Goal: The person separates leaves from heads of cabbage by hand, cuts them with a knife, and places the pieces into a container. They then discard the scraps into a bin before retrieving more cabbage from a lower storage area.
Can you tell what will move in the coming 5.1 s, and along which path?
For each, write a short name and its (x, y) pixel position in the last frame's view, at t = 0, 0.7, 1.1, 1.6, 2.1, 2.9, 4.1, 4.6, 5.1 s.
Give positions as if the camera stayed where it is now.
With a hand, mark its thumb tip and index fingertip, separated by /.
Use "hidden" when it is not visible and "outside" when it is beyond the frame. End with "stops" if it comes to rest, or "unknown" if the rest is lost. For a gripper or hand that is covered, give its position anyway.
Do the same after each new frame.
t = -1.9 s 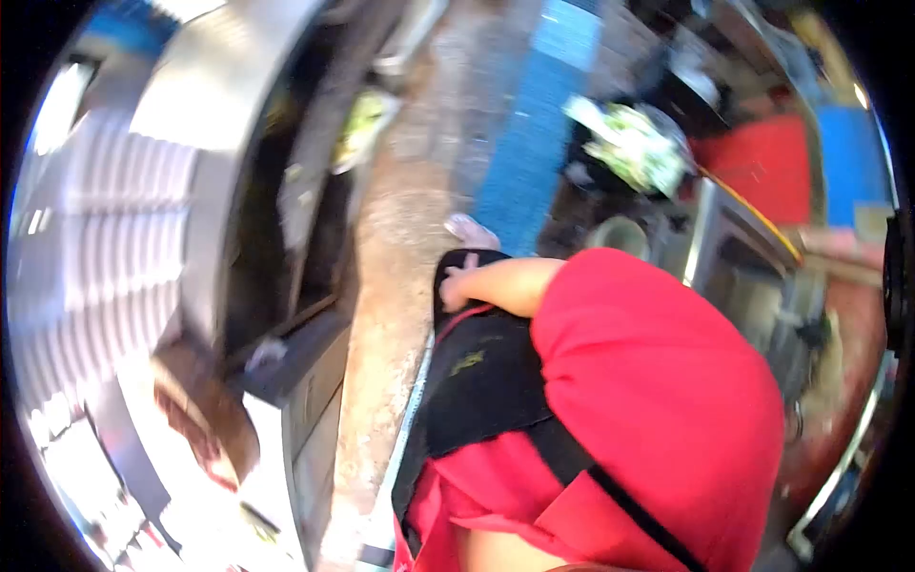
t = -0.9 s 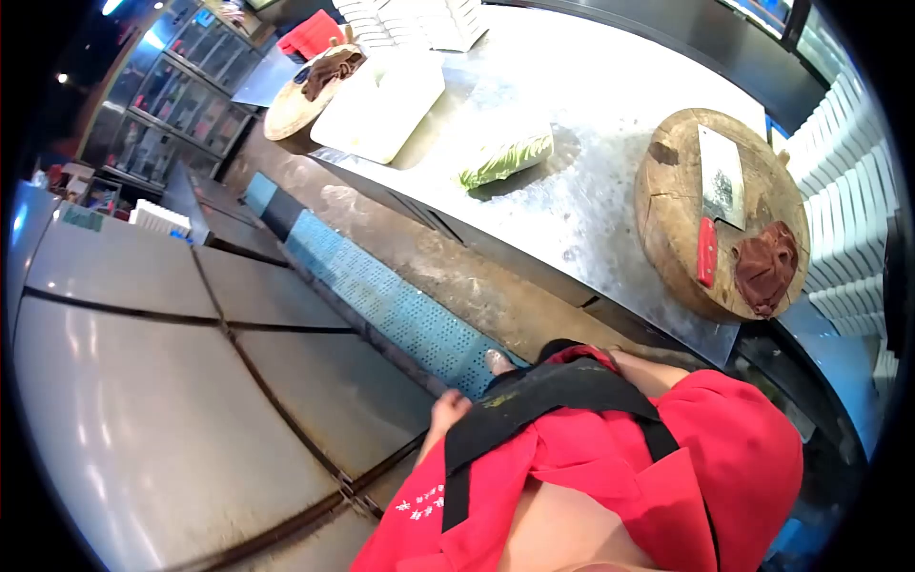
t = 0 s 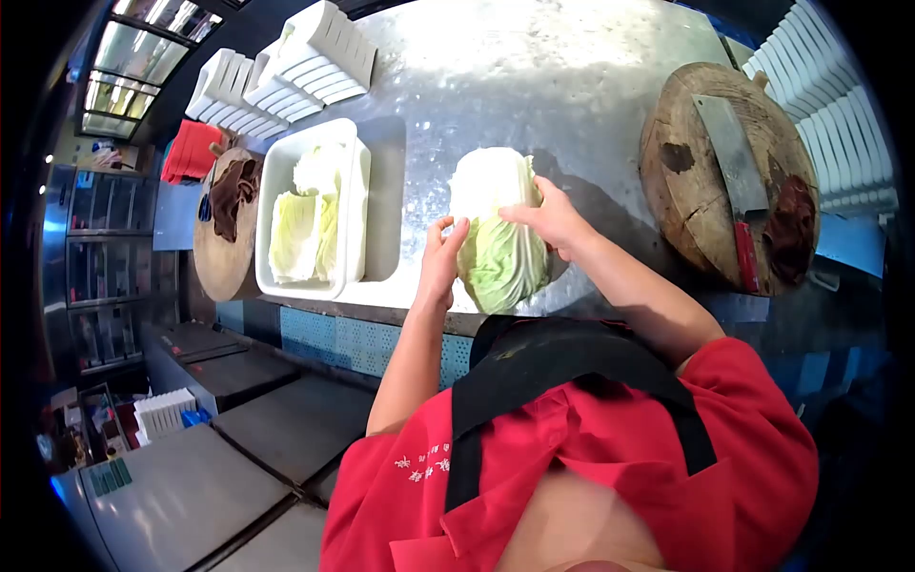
napa cabbage head: (499, 227) (506, 225) (517, 226) (518, 227) (491, 231) (447, 242) (426, 255) (443, 232) (452, 232)
large green outer cabbage leaf: hidden hidden hidden (650, 250) (628, 215) stops
bunch of green cabbage leaves: hidden hidden hidden hidden hidden (501, 286) (474, 252) (497, 235) (523, 216)
left hand: (466, 224)/(456, 222) (486, 198)/(463, 204) (509, 198)/(476, 194) (505, 197)/(470, 191) (469, 218)/(458, 198) (427, 221)/(424, 216) (398, 236)/(404, 231) (403, 225)/(443, 213) (425, 216)/(453, 204)
right hand: (500, 211)/(517, 181) (516, 220)/(540, 194) (541, 221)/(559, 201) (665, 279)/(656, 216) (508, 219)/(539, 191) (470, 224)/(487, 214) (442, 214)/(446, 212) (481, 215)/(476, 189) (533, 207)/(533, 177)

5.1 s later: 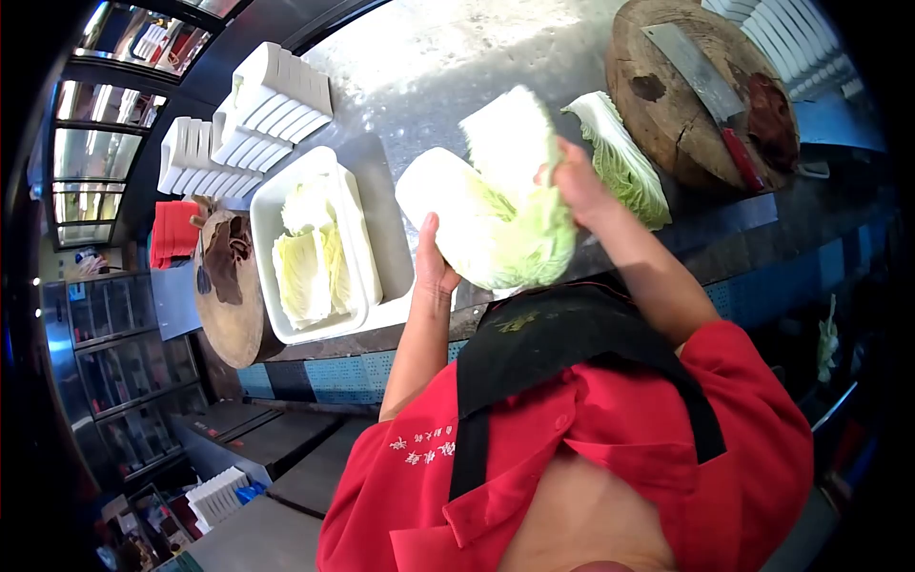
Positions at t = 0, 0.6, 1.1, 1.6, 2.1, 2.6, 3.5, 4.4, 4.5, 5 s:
napa cabbage head: (462, 220) (468, 209) (444, 203) (475, 204) (465, 207) (466, 195) (458, 99) stops
red-handled cleaver: (703, 92) (703, 92) (703, 92) (703, 92) (703, 92) (703, 92) (703, 92) (692, 60) (642, 67) (481, 205)
bunch of green cabbage leaves: (526, 183) (518, 207) (563, 162) (532, 194) (514, 202) (523, 180) (552, 234) (469, 233) (469, 233) (471, 240)
left hand: (431, 212)/(452, 195) (422, 196)/(454, 182) (397, 193)/(425, 175) (403, 159)/(456, 148) (450, 187)/(444, 167) (448, 179)/(424, 157) (529, 216)/(502, 103) (428, 263)/(422, 259) (430, 265)/(422, 262) (437, 266)/(428, 263)
right hand: (534, 170)/(524, 144) (494, 196)/(491, 170) (567, 150)/(555, 110) (507, 158)/(487, 152) (508, 183)/(499, 153) (523, 170)/(513, 136) (544, 218)/(518, 195) (710, 120)/(717, 100) (673, 149)/(673, 141) (550, 239)/(557, 232)

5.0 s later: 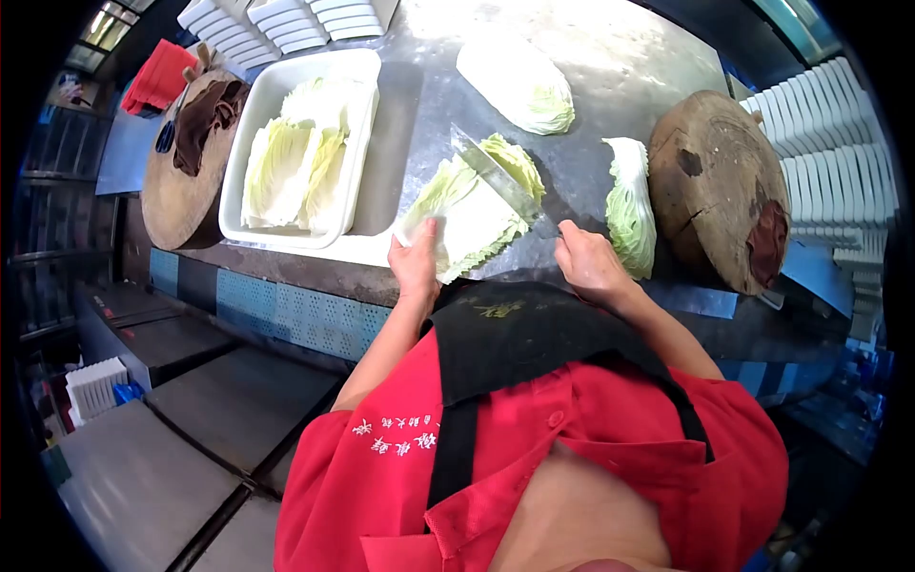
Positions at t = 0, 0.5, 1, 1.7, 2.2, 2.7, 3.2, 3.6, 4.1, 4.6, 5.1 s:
napa cabbage head: (516, 83) (516, 83) (516, 83) (516, 83) (513, 81) (446, 151) (466, 192) (454, 198) (422, 190) (451, 188) (442, 178)
red-handled cleaver: (503, 183) (504, 180) (512, 168) (731, 153) (731, 187) stops
bunch of green cabbage leaves: (465, 212) (469, 217) (298, 136) (291, 154) stops
green cabbage leaf tips: hidden (523, 161) (523, 161) (523, 161) (527, 171) (588, 158) stops
bunch of pale green cabbage leaves: hidden hidden hidden hidden hidden hidden hidden hidden (527, 174) (516, 161) (519, 198)
left hand: (432, 220)/(420, 214) (437, 220)/(425, 212) (262, 148)/(249, 145) (500, 64)/(464, 68) (531, 53)/(466, 53) (427, 127)/(440, 121) (455, 160)/(461, 155) (433, 171)/(447, 167) (373, 161)/(424, 146) (419, 156)/(439, 145) (380, 131)/(450, 118)
right hand: (561, 244)/(568, 240) (548, 231)/(558, 229) (561, 229)/(571, 239) (717, 171)/(727, 165) (535, 173)/(549, 155) (510, 150)/(540, 127) (487, 172)/(504, 145) (485, 179)/(485, 167) (538, 152)/(527, 140) (511, 160)/(509, 141) (499, 139)/(485, 143)

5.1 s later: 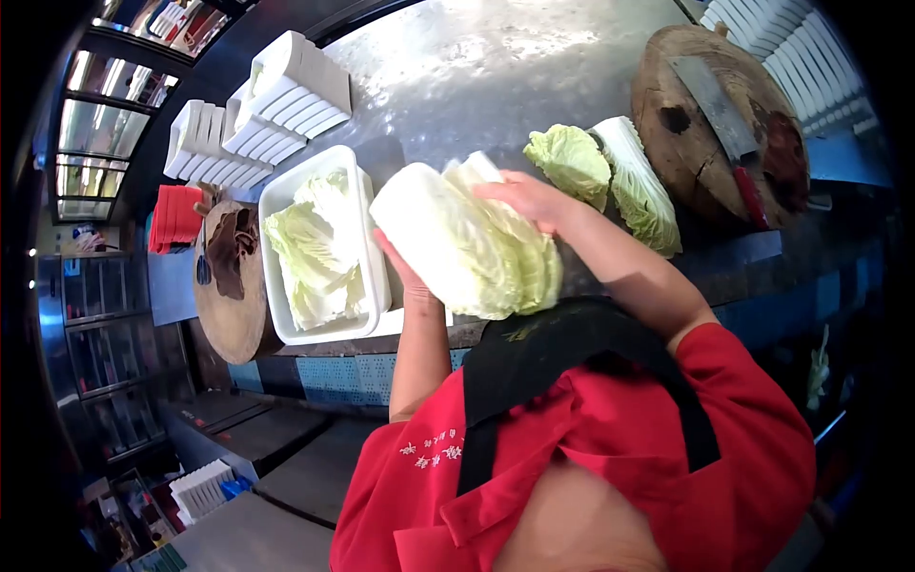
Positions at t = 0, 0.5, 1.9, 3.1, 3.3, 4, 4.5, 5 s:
napa cabbage head: (445, 240) (465, 235) (430, 263) (471, 247) (447, 252) (448, 112) stops
red-handled cleaver: (719, 124) (719, 124) (719, 124) (719, 124) (719, 124) (719, 124) (719, 115) (687, 105)
bunch of pale green cabbage leaves: (515, 236) (504, 231) (559, 200) (523, 229) (539, 217) (575, 251) (516, 249) (481, 255)
left hand: (370, 227)/(428, 186) (448, 217)/(441, 206) (358, 249)/(414, 193) (448, 230)/(450, 206) (393, 236)/(442, 205) (515, 247)/(486, 128) (475, 269)/(465, 252) (455, 285)/(443, 274)
right hand: (473, 192)/(467, 195) (476, 216)/(481, 187) (558, 175)/(542, 141) (505, 222)/(499, 179) (549, 193)/(524, 166) (564, 252)/(531, 195) (712, 160)/(724, 149) (700, 166)/(705, 160)

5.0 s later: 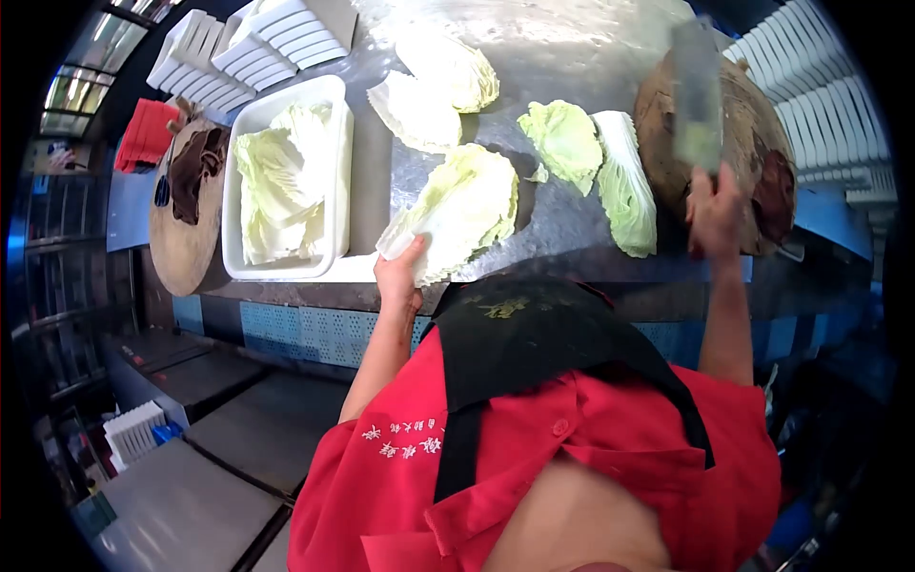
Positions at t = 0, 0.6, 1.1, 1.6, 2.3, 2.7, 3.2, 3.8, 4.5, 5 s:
napa cabbage head: (450, 66) (450, 66) (450, 66) (450, 66) (432, 78) (355, 60) (354, 141) (401, 199) (375, 219) (360, 232)
red-handled cleaver: (696, 114) (476, 197) (487, 182) (694, 120) (721, 152) stops
bunch of pale green cabbage leaves: (453, 213) (454, 230) (316, 227) (280, 182) stops
bunch of pale yellow cabbage leaves: hidden hidden hidden hidden hidden (454, 55) (410, 101) (410, 152) (435, 173) (485, 170)
left hand: (422, 238)/(410, 227) (428, 251)/(415, 246) (297, 248)/(285, 234) (296, 152)/(241, 144) (422, 57)/(429, 63) (301, 47)/(336, 34) (289, 139)/(323, 107) (361, 184)/(368, 157) (351, 218)/(364, 182) (304, 245)/(338, 173)
right hand: (697, 173)/(703, 169) (537, 240)/(546, 236) (541, 226)/(552, 227) (701, 179)/(705, 173) (472, 37)/(487, 45) (451, 43)/(452, 45) (412, 95)/(418, 56) (388, 167)/(404, 136) (424, 163)/(414, 131) (491, 165)/(470, 119)

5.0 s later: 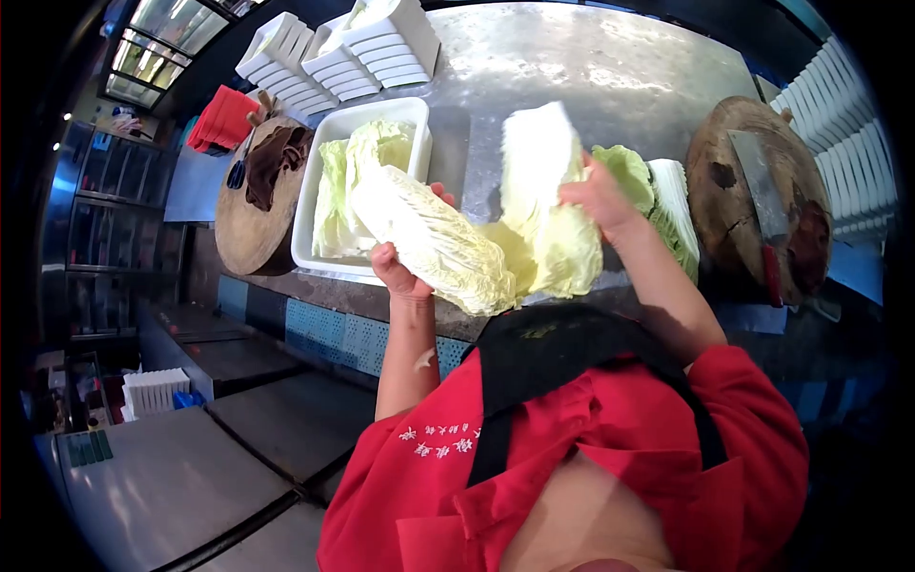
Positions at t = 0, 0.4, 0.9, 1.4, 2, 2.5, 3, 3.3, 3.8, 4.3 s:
napa cabbage head: (433, 240) (464, 240) (464, 244) (463, 261) (464, 248) (429, 263) (463, 235) (442, 254) (456, 231) (455, 205)
bunch of pale yellow cabbage leaves: (550, 200) (507, 214) (508, 242) (518, 234) (505, 252) (545, 209) (510, 247) (528, 222) (505, 243) (549, 197)
left hand: (386, 240)/(421, 185) (384, 209)/(439, 176) (462, 227)/(458, 203) (419, 239)/(454, 215) (465, 234)/(469, 209) (365, 244)/(425, 205) (464, 226)/(457, 218) (413, 232)/(444, 208) (451, 228)/(475, 216) (433, 196)/(469, 165)
right hand: (557, 195)/(541, 154) (504, 215)/(486, 184) (484, 244)/(492, 183) (513, 228)/(501, 197) (490, 252)/(486, 203) (539, 196)/(538, 165) (487, 239)/(491, 196) (520, 214)/(511, 179) (489, 234)/(491, 193) (558, 191)/(544, 149)

